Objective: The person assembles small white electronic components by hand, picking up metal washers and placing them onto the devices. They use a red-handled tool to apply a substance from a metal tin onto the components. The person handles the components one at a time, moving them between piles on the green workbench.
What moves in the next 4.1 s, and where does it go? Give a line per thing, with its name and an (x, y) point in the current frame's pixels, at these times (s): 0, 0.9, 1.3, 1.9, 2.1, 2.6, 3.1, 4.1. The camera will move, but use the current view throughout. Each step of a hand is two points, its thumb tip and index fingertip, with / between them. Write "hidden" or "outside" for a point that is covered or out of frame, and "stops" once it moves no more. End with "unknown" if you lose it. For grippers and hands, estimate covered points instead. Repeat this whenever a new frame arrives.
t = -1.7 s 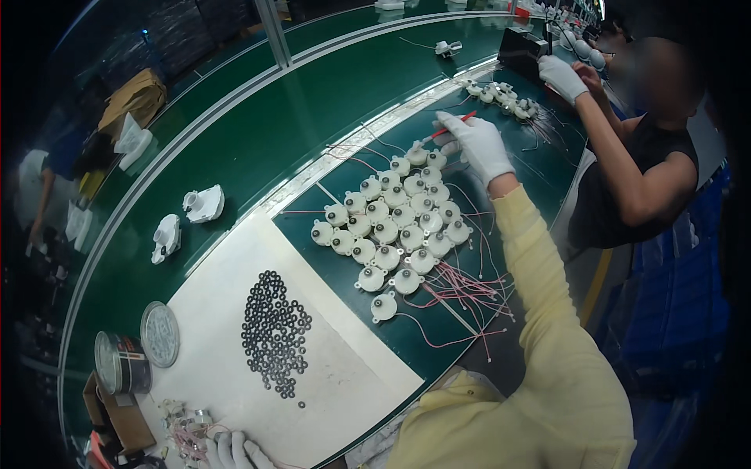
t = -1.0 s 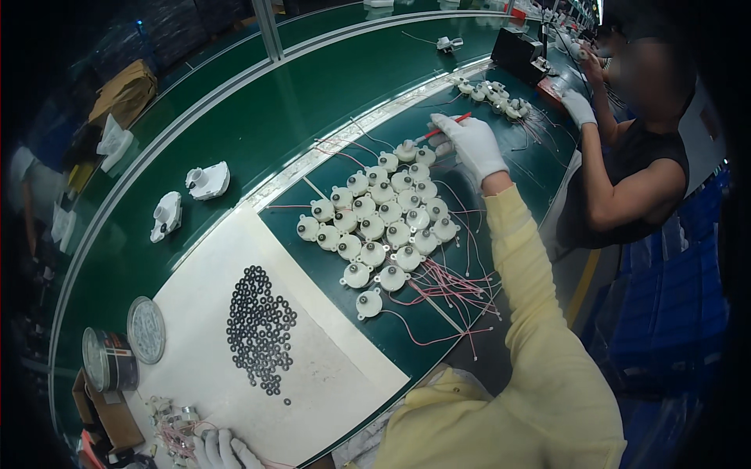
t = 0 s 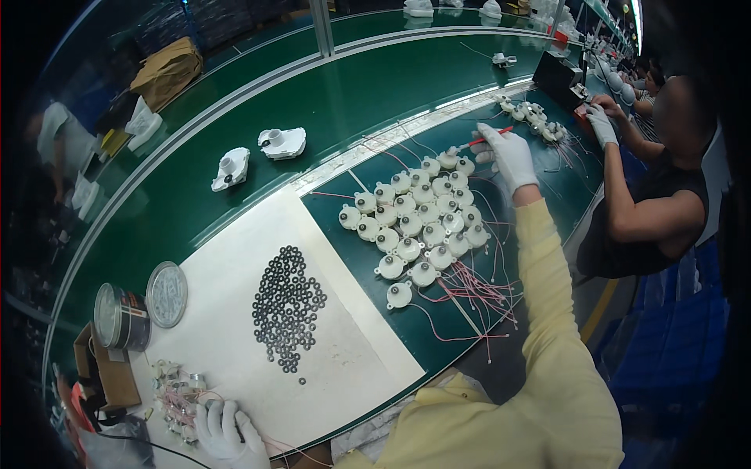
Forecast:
red-handled brush: (483, 140) (490, 142) (501, 155) (494, 157) (497, 159) (497, 166) (490, 161) (490, 172)
right hand: (480, 124)/(474, 136) (488, 125)/(481, 135) (500, 140)/(489, 145) (494, 148)/(483, 149) (492, 154)/(481, 151) (492, 168)/(480, 162) (490, 166)/(477, 158) (486, 174)/(473, 168)

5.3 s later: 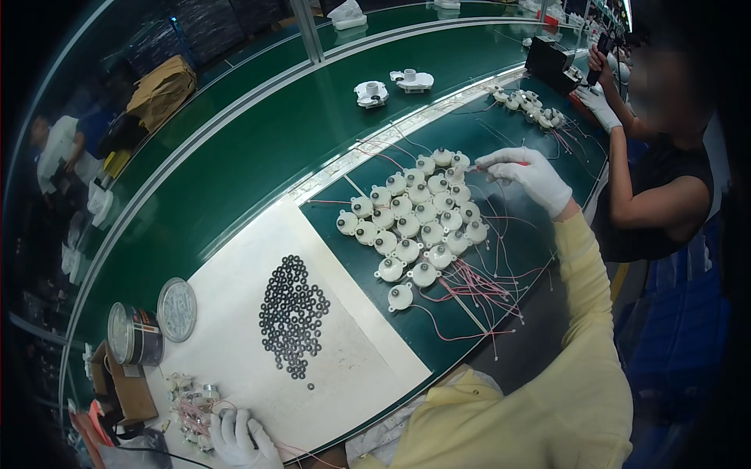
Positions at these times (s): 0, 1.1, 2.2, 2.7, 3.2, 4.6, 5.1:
red-handled brush: (495, 165) (494, 170) (489, 172) (488, 175) (453, 178) (433, 188) (440, 196)
right hand: (492, 170)/(477, 165) (491, 175)/(476, 168) (488, 177)/(472, 172) (485, 179)/(470, 175) (455, 183)/(441, 180) (433, 195)/(417, 190) (439, 204)/(424, 200)

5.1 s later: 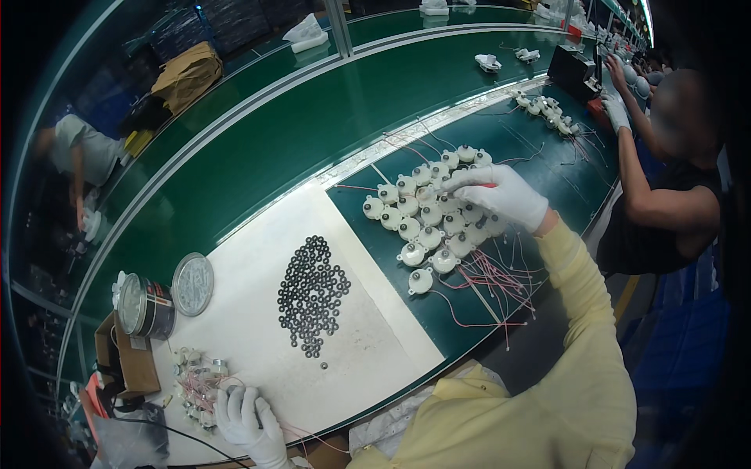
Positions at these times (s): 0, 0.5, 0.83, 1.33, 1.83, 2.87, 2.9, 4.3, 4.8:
red-handled brush: (462, 188) (452, 183) (465, 183) (459, 183) (465, 181) (437, 195) (437, 194) (424, 210) (434, 204)
right hand: (461, 196)/(447, 190) (456, 193)/(441, 186) (465, 191)/(450, 184) (455, 193)/(440, 183) (464, 190)/(448, 183) (455, 203)/(420, 208) (457, 203)/(422, 209) (446, 214)/(411, 230) (457, 209)/(422, 221)

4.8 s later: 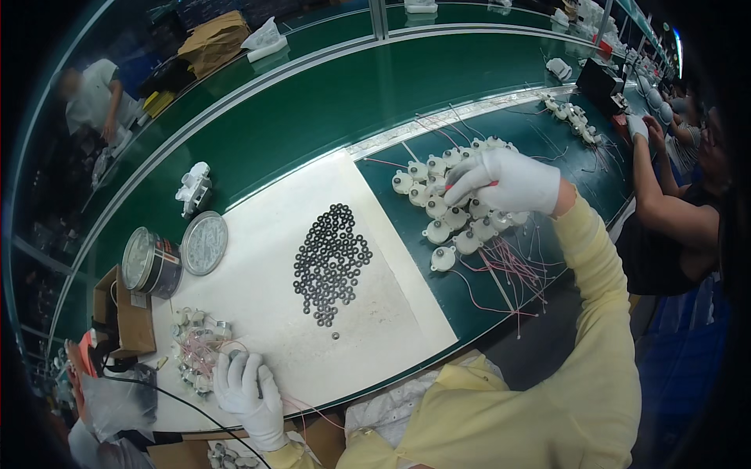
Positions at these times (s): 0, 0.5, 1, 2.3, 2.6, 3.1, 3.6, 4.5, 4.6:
red-handled brush: (465, 185) (461, 176) (482, 186) (487, 197) (488, 199) (487, 193) (481, 196) (507, 176) (504, 177)
right hand: (485, 193)/(451, 201) (488, 186)/(455, 191) (485, 192)/(462, 183) (485, 194)/(470, 196) (488, 196)/(472, 197) (486, 191)/(472, 192) (480, 194)/(468, 195) (507, 171)/(494, 174) (508, 173)/(494, 177)

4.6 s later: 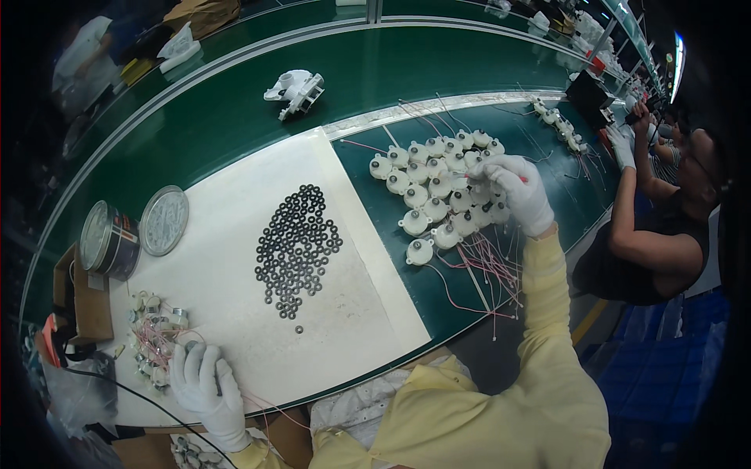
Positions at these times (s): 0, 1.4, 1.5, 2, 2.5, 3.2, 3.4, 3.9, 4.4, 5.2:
red-handled brush: (487, 175) (499, 172) (500, 187) (494, 194) (493, 191) (513, 196) (518, 200) (522, 199) (519, 189) (529, 198)
right hand: (491, 170)/(476, 174) (502, 181)/(486, 165) (501, 196)/(484, 179) (497, 206)/(479, 195) (496, 203)/(480, 193) (515, 204)/(500, 192) (520, 207)/(505, 196) (523, 206)/(509, 194) (520, 197)/(508, 185) (528, 204)/(515, 189)

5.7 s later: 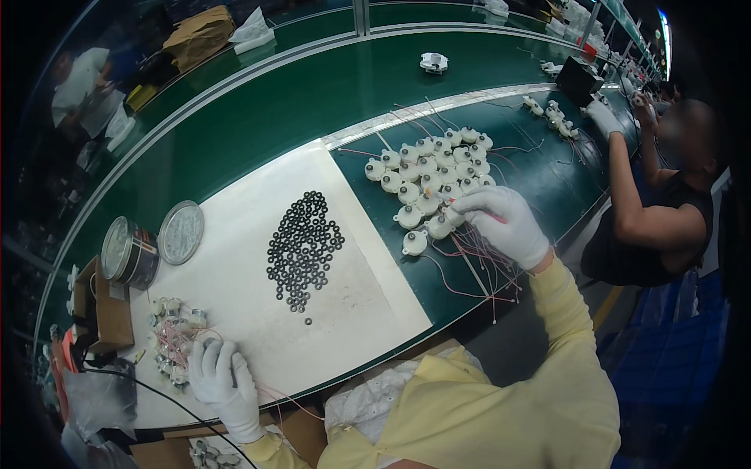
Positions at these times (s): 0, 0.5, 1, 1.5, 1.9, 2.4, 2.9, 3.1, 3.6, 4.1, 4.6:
red-handled brush: (469, 208) (466, 208) (475, 202) (474, 201) (473, 205) (444, 210) (454, 222) (453, 216) (481, 225) (486, 235) (505, 241)
right hand: (476, 216)/(458, 208) (470, 218)/(455, 214) (492, 215)/(465, 217) (487, 213)/(463, 213) (488, 216)/(460, 214) (469, 220)/(435, 211) (477, 229)/(444, 223) (476, 226)/(442, 219) (505, 236)/(473, 224) (509, 247)/(480, 236) (508, 246)/(491, 233)

